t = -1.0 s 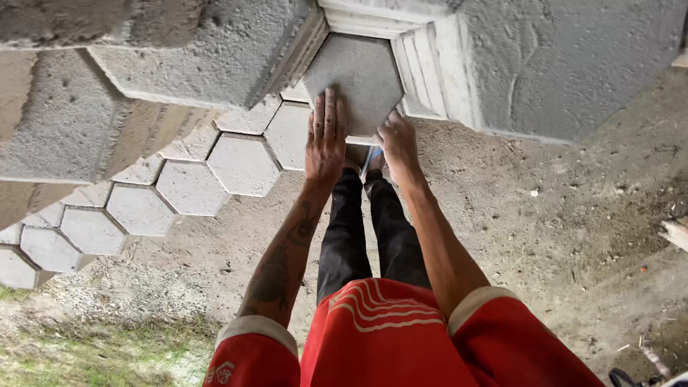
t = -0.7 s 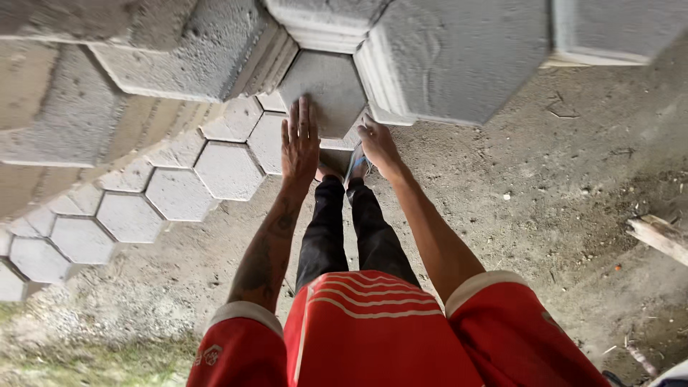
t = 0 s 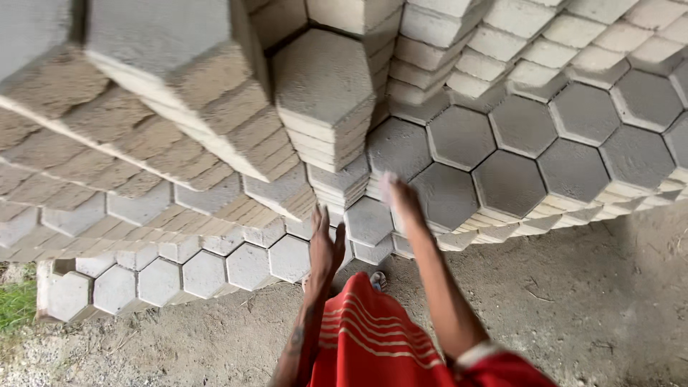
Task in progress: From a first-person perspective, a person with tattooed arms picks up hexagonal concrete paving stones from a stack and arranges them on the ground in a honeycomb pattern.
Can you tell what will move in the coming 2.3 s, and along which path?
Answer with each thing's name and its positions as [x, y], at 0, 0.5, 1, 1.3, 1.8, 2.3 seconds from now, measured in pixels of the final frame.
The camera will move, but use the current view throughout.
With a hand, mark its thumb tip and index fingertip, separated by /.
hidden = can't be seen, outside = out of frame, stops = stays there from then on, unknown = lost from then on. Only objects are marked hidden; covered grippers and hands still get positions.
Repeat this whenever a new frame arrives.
gray hexagonal concrete paver: [323, 75] [323, 75] [323, 75] [325, 111] [337, 109] [338, 109]
left hand: [343, 226]/[325, 205] [303, 172]/[277, 138] [309, 159]/[276, 132] [337, 166]/[295, 141] [354, 165]/[328, 132] [355, 164]/[332, 125]
right hand: [386, 179]/[383, 182] [355, 115]/[359, 135] [366, 113]/[392, 81] [371, 80]/[375, 57] [388, 163]/[379, 86] [369, 159]/[352, 115]

